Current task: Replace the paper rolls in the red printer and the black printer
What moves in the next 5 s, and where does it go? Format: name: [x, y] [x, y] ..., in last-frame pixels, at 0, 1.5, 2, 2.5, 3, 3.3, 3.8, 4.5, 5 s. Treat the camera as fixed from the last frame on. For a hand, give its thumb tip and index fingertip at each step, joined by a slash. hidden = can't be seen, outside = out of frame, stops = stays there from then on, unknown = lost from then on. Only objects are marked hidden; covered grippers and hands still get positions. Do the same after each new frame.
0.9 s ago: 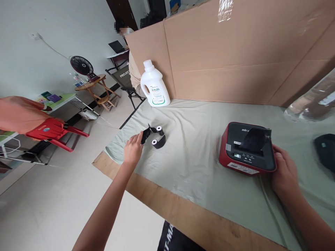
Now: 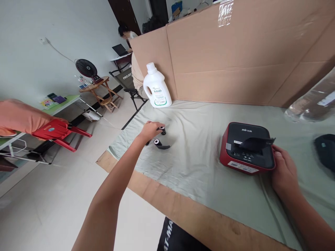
red printer with black lid: [247, 148] [213, 131] [158, 112] stops
small black printer: [326, 151] [326, 151] [326, 151] [326, 151] outside [312, 153] [232, 151] [230, 154] [231, 155]
black paper roll with white core: [163, 130] [145, 140] stops
left hand: [161, 129]/[165, 126] [198, 137]/[202, 133] [148, 116]/[147, 114] [142, 112]/[143, 107] [203, 163]/[219, 155] [223, 159]/[236, 151] [212, 157]/[224, 146] [209, 156]/[221, 150] [207, 155]/[221, 151]
right hand: [275, 152]/[266, 145] [229, 129]/[224, 121] unknown

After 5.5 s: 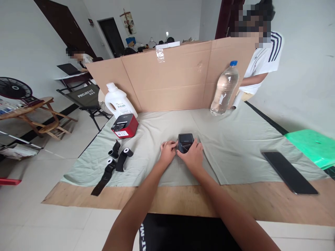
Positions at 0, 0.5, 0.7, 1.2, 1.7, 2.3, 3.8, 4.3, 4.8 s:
black paper roll with white core: hidden hidden hidden hidden hidden hidden [137, 131] [126, 142] [127, 143]
left hand: [172, 148]/[180, 143] [173, 149]/[180, 143] [172, 149]/[180, 143] [174, 148]/[179, 142] [174, 149]/[173, 137] [173, 147]/[176, 138] [136, 136]/[136, 131] [122, 145]/[124, 139] [134, 153]/[131, 151]
right hand: [179, 149]/[195, 139] [179, 149]/[195, 138] [179, 150]/[195, 138] [179, 150]/[196, 137] [179, 150]/[197, 137] [179, 150]/[198, 136] [197, 141]/[202, 136] [197, 141]/[201, 137] [189, 144]/[190, 140]

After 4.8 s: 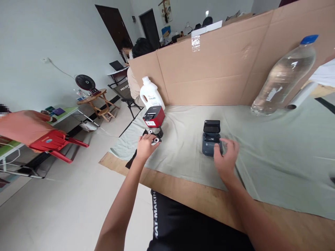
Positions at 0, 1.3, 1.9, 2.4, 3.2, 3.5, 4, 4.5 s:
small black printer: [211, 140] [211, 137] [211, 138] [211, 145] [210, 145] [209, 145] [278, 135] [279, 136]
black paper roll with white core: [155, 141] [212, 137] [212, 141] hidden hidden hidden hidden hidden
left hand: [159, 142]/[157, 140] [217, 154]/[210, 144] [214, 152]/[205, 141] [216, 155]/[205, 141] [215, 157]/[201, 141] [214, 157]/[200, 142] [219, 173]/[221, 160] [214, 177]/[215, 162]
right hand: [216, 145]/[218, 141] [212, 134]/[207, 132] [213, 128]/[212, 125] [216, 139]/[213, 138] [209, 137]/[213, 136] [201, 143]/[212, 133] [267, 134]/[289, 124] [263, 132]/[283, 121]

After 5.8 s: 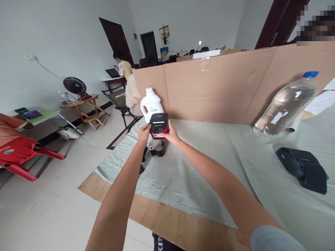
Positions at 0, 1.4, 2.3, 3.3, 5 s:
red printer with black lid: [159, 125] [230, 165] stops
black paper roll with white core: [154, 150] [154, 150] [154, 150] [154, 150] [211, 156]
black paper roll with white core: hidden hidden [231, 168] [216, 141] [157, 136]
right hand: [157, 133]/[166, 116] [232, 181]/[246, 160] [250, 167]/[246, 149] [219, 148]/[213, 140] [219, 158]/[213, 152]

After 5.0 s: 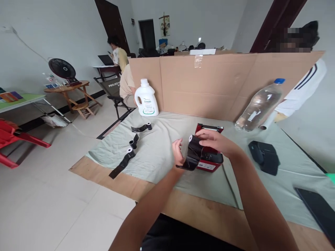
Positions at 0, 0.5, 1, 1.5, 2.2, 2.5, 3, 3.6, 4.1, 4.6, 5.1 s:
red printer with black lid: [210, 152] [210, 152] [210, 148] [209, 151] [208, 152] [209, 152] [208, 151] [208, 151] [208, 151] [191, 138] [142, 119]
black paper roll with white core: [194, 142] [204, 150] [208, 152] hidden hidden hidden hidden hidden hidden hidden hidden
black paper roll with white core: [148, 126] [148, 126] [148, 126] [148, 126] [148, 126] [148, 126] [150, 127] [118, 131] [124, 139] [124, 142] [124, 142]
right hand: [199, 143]/[195, 139] [209, 147]/[203, 144] [218, 134]/[215, 136] [223, 149]/[216, 145] [222, 158]/[214, 151] [221, 164]/[219, 151] [220, 165]/[221, 150] [220, 165]/[221, 151] [219, 165]/[225, 150] [190, 150]/[197, 134] [142, 128]/[148, 117]

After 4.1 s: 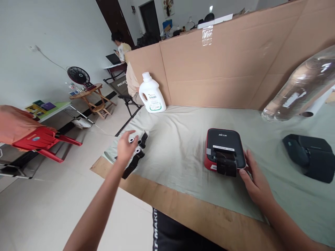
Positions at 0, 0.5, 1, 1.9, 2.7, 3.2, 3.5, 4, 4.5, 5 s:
red printer with black lid: [225, 151] [202, 137] [148, 117] stops
small black printer: [306, 154] [306, 154] [306, 153] [304, 150] [224, 152] [224, 154] stops
left hand: [141, 139]/[140, 134] [189, 141]/[190, 129] [138, 120]/[142, 114] [195, 144]/[205, 131] [210, 157]/[215, 146] [208, 158]/[218, 148] stops
right hand: [239, 168]/[247, 150] [201, 151]/[208, 132] [149, 126]/[154, 114] [290, 154]/outside [218, 159]/[239, 146] [216, 160]/[239, 148] [215, 160]/[239, 147] stops

